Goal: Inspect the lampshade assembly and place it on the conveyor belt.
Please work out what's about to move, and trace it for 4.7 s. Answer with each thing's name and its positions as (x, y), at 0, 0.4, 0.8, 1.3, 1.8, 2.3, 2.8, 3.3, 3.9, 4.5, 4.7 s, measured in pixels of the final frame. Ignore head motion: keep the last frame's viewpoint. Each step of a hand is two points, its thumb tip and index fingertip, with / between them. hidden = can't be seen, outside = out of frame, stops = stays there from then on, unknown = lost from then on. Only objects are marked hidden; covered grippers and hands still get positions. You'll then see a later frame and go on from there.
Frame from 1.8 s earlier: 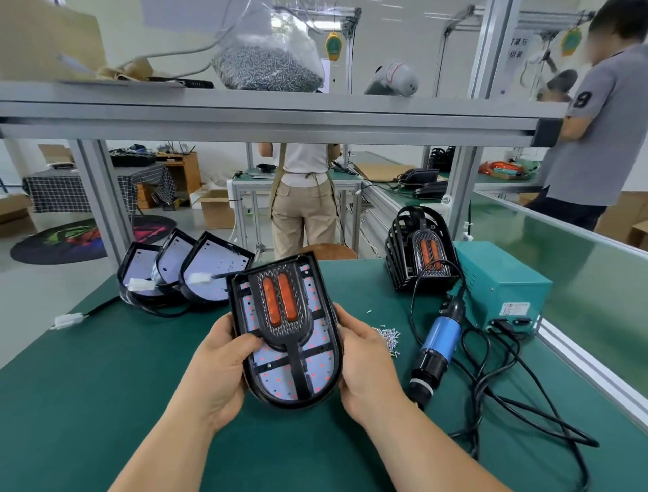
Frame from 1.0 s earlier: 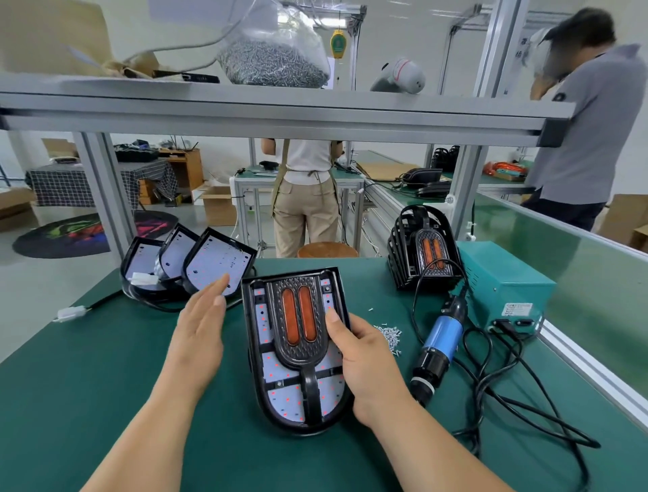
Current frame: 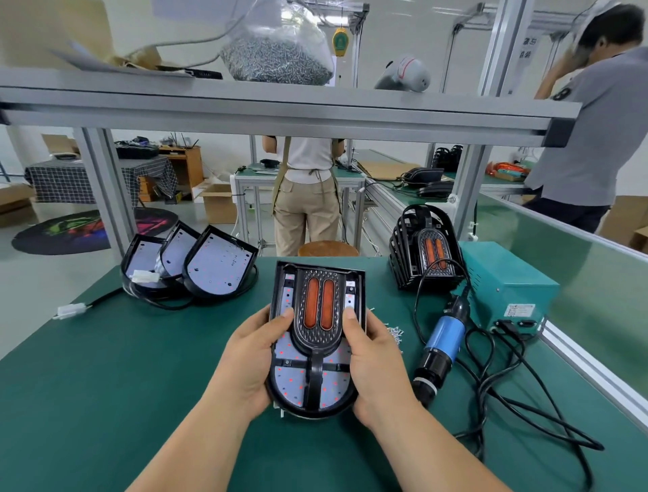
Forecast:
assembled black lamp with orange reflectors: (316, 337) (280, 317) (292, 313) (312, 297) (313, 305) (314, 308) (316, 310) (309, 302) (445, 284) outside outside
left hand: (295, 314)/(303, 308) (257, 303)/(265, 294) (261, 297)/(280, 290) (276, 321)/(294, 308) (277, 321)/(291, 301) (276, 324)/(288, 307) (280, 325)/(291, 309) (272, 320)/(281, 305) (380, 282)/(394, 272) outside outside
right hand: (340, 308)/(329, 303) (304, 329)/(299, 309) (298, 347)/(305, 301) (329, 315)/(320, 295) (352, 320)/(325, 317) (357, 321)/(330, 308) (358, 322)/(338, 307) (344, 325)/(325, 297) (459, 310)/(440, 292) outside outside

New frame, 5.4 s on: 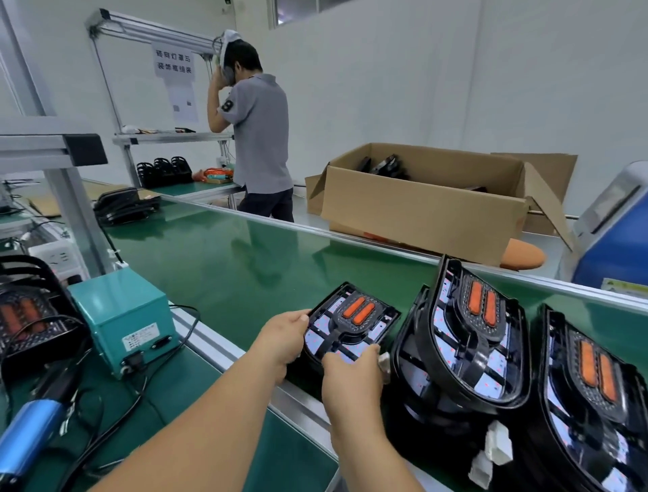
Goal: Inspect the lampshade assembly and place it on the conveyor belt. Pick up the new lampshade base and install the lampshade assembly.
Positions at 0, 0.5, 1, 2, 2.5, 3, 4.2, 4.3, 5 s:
black lampshade frame with orange reflectors: (22, 317) (22, 317) (22, 317) (22, 317) (22, 317) (22, 317) (22, 317) (11, 311) outside
left hand: (303, 319)/(325, 317) (299, 311)/(296, 307) (155, 320)/(178, 320) outside outside outside outside outside unknown
right hand: (326, 361)/(343, 342) (312, 381)/(356, 342) (183, 335)/(210, 303) outside outside outside outside outside outside

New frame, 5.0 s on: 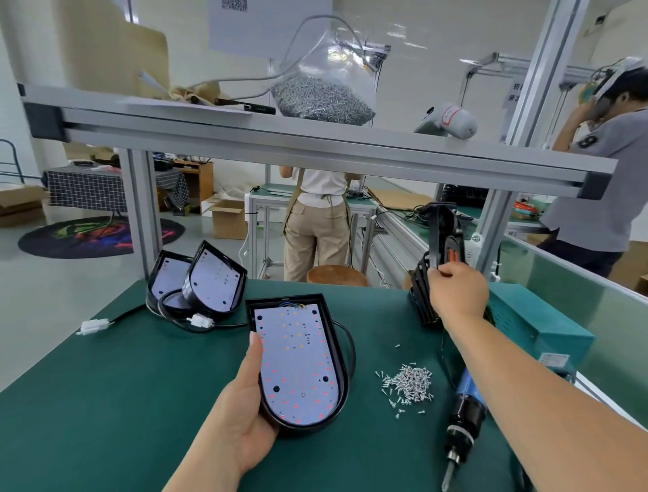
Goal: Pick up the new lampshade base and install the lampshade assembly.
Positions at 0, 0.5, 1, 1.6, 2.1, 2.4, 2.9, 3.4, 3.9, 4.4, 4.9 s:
black lampshade base with white LED board: (297, 361) (300, 363) (310, 362) (294, 356) (294, 372) (325, 345) (298, 339) (269, 354) (268, 353) (281, 375) (261, 328)
black lampshade frame with orange reflectors: (447, 252) (319, 333) (308, 352) (296, 350) (305, 366) (334, 343) (306, 339) (279, 356) (279, 355) (289, 379) (268, 328)
left hand: (260, 331)/(299, 339) (254, 329)/(300, 340) (280, 339)/(310, 344) (290, 364)/(295, 341) (293, 373)/(309, 355) (318, 374)/(311, 344) (273, 393)/(276, 338) (220, 400)/(247, 336) (239, 368)/(248, 332) (248, 386)/(259, 342) (226, 345)/(232, 315)
right hand: (436, 268)/(432, 279) (372, 317)/(362, 316) (320, 301)/(321, 305) (307, 356)/(316, 355) (327, 344)/(321, 346) (356, 337)/(343, 335) (372, 319)/(336, 341) (333, 347)/(310, 363) (337, 339)/(311, 352) (350, 327)/(315, 339) (332, 345)/(312, 338)

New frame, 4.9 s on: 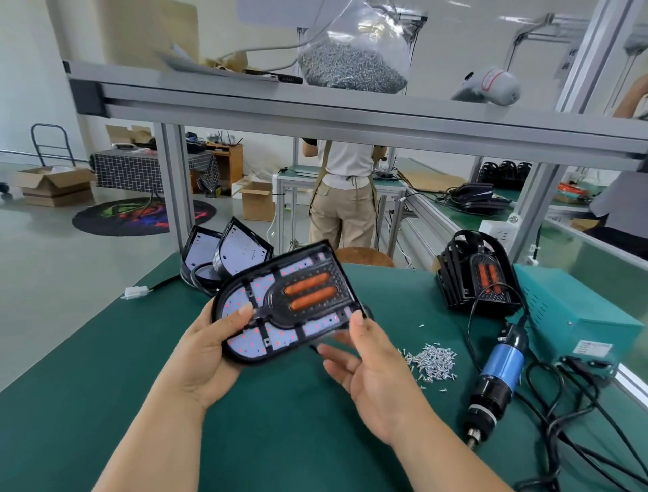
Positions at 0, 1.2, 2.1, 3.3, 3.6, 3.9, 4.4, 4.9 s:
black lampshade base with white LED board: (287, 303) (314, 346) (309, 365) (326, 379) (329, 373) (330, 360) (333, 334) (330, 336)
black lampshade frame with orange reflectors: (292, 300) (315, 338) (309, 355) (326, 370) (329, 365) (331, 353) (333, 328) (330, 329)
left hand: (252, 312)/(258, 286) (315, 321)/(310, 313) (287, 309)/(314, 331) (316, 338)/(311, 311) (330, 353)/(320, 314) (333, 351)/(326, 322) (333, 330)/(319, 310) (328, 332)/(326, 319)
right hand: (353, 318)/(335, 312) (322, 340)/(329, 320) (316, 350)/(323, 342) (333, 332)/(327, 349) (339, 331)/(328, 337) (343, 323)/(336, 326) (323, 353)/(325, 327) (323, 360)/(325, 327)

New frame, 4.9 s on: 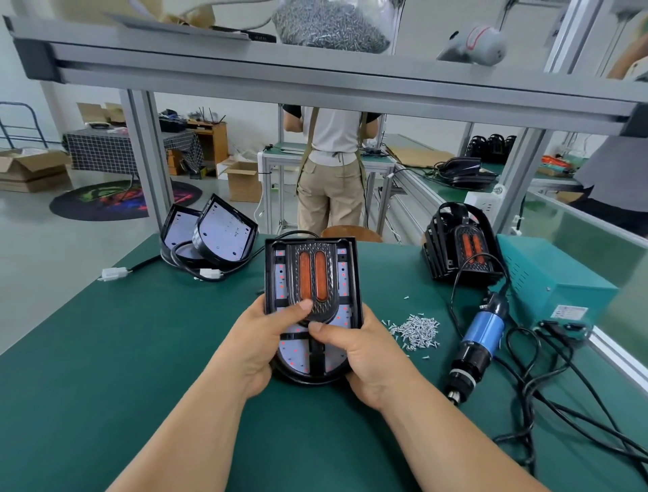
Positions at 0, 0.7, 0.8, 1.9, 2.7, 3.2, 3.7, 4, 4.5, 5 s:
black lampshade base with white LED board: (313, 309) (309, 327) (309, 327) (315, 341) (312, 342) (320, 351) (312, 373) (321, 380) (304, 335) (307, 332)
black lampshade frame with orange reflectors: (313, 302) (309, 321) (309, 321) (316, 333) (312, 335) (319, 343) (310, 363) (319, 370) (305, 328) (307, 325)
left hand: (310, 304)/(310, 293) (304, 299)/(311, 296) (304, 299)/(311, 296) (310, 289)/(317, 299) (304, 293)/(314, 302) (312, 298)/(325, 309) (313, 318)/(325, 327) (318, 320)/(333, 330) (294, 287)/(305, 298) (300, 293)/(306, 293)
right hand: (306, 332)/(308, 301) (324, 299)/(310, 301) (324, 298)/(311, 301) (334, 277)/(317, 296) (369, 268)/(312, 292) (319, 296)/(308, 302) (312, 301)/(298, 308) (318, 316)/(314, 320) (326, 284)/(294, 302) (315, 298)/(308, 298)

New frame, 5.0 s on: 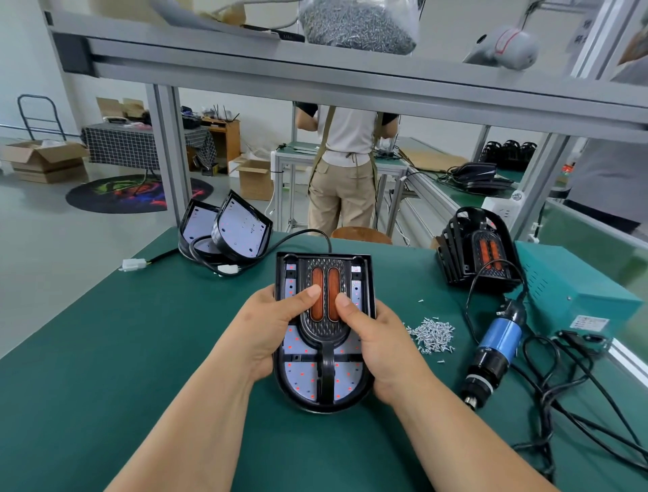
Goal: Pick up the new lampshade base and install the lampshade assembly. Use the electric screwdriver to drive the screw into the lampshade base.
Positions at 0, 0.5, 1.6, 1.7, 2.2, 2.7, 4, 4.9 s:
black lampshade base with white LED board: (325, 331) (327, 322) (327, 344) (329, 346) (335, 358) (335, 361) (327, 355) (327, 355)
black lampshade frame with orange reflectors: (325, 324) (327, 315) (328, 334) (330, 337) (338, 349) stops
blue and black electric screwdriver: (496, 348) (496, 348) (496, 348) (496, 355) (513, 345) (531, 317) (601, 350) (608, 356)
left hand: (319, 291)/(324, 292) (326, 308)/(329, 305) (319, 330)/(329, 336) (319, 333)/(330, 339) (331, 341)/(318, 324) (332, 344)/(319, 322) (435, 352)/(433, 356) (429, 340)/(431, 341)
right hand: (334, 297)/(326, 297) (334, 302)/(332, 304) (497, 301)/(524, 343) (486, 313)/(519, 366) (484, 334)/(497, 348) (498, 298)/(488, 303) (588, 313)/(577, 323) (600, 319)/(575, 326)

